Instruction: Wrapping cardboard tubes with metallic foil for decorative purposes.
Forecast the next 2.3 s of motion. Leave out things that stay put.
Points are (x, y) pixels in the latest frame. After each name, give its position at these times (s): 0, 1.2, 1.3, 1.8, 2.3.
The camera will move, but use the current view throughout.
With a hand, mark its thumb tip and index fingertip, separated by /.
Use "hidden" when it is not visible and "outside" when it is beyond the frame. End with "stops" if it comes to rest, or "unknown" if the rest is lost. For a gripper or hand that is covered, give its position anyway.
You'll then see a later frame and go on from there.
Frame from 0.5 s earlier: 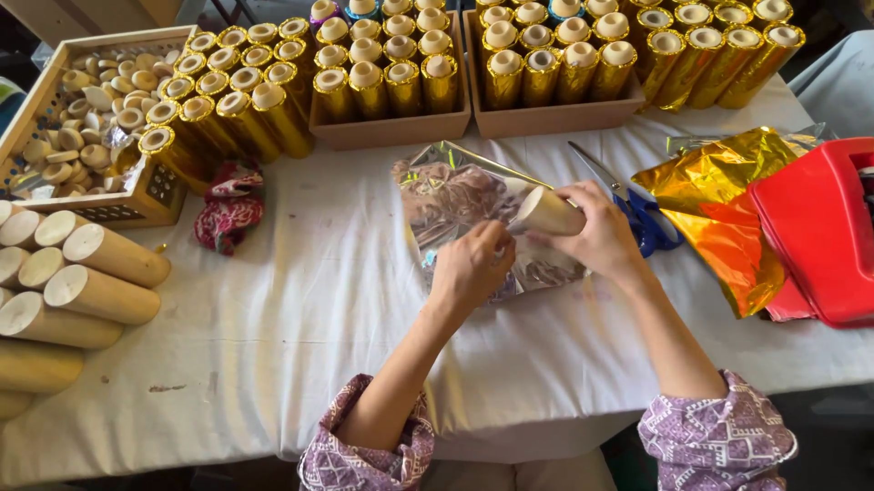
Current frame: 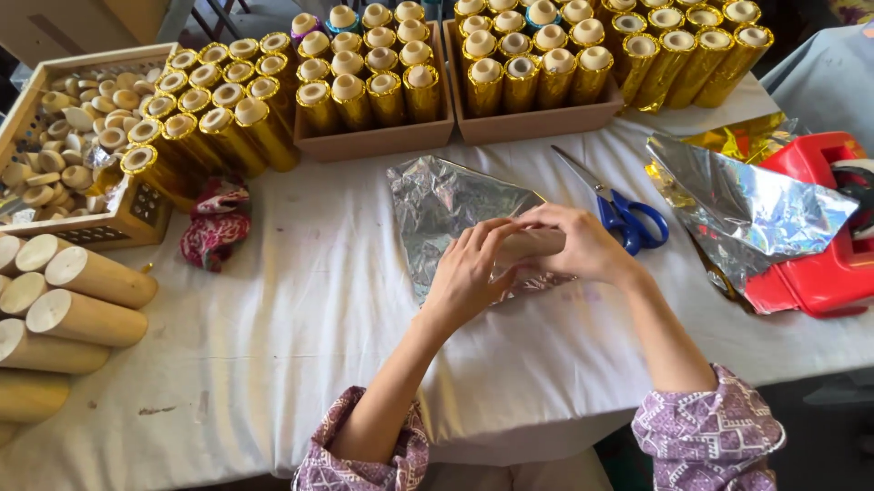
plain cardboard tube: (526, 245) (542, 250) (543, 256) (523, 223) (514, 219)
silver and gold foil sheet: (457, 215) (483, 212) (495, 194) (499, 199) (480, 191)
left hand: (514, 272)/(516, 226) (514, 267)/(519, 231) (514, 270)/(520, 234) (498, 249)/(495, 212) (489, 241)/(490, 210)
right hand: (527, 264)/(521, 224) (568, 199)/(563, 173) (576, 197)/(576, 171) (582, 202)/(589, 174) (555, 220)/(557, 199)

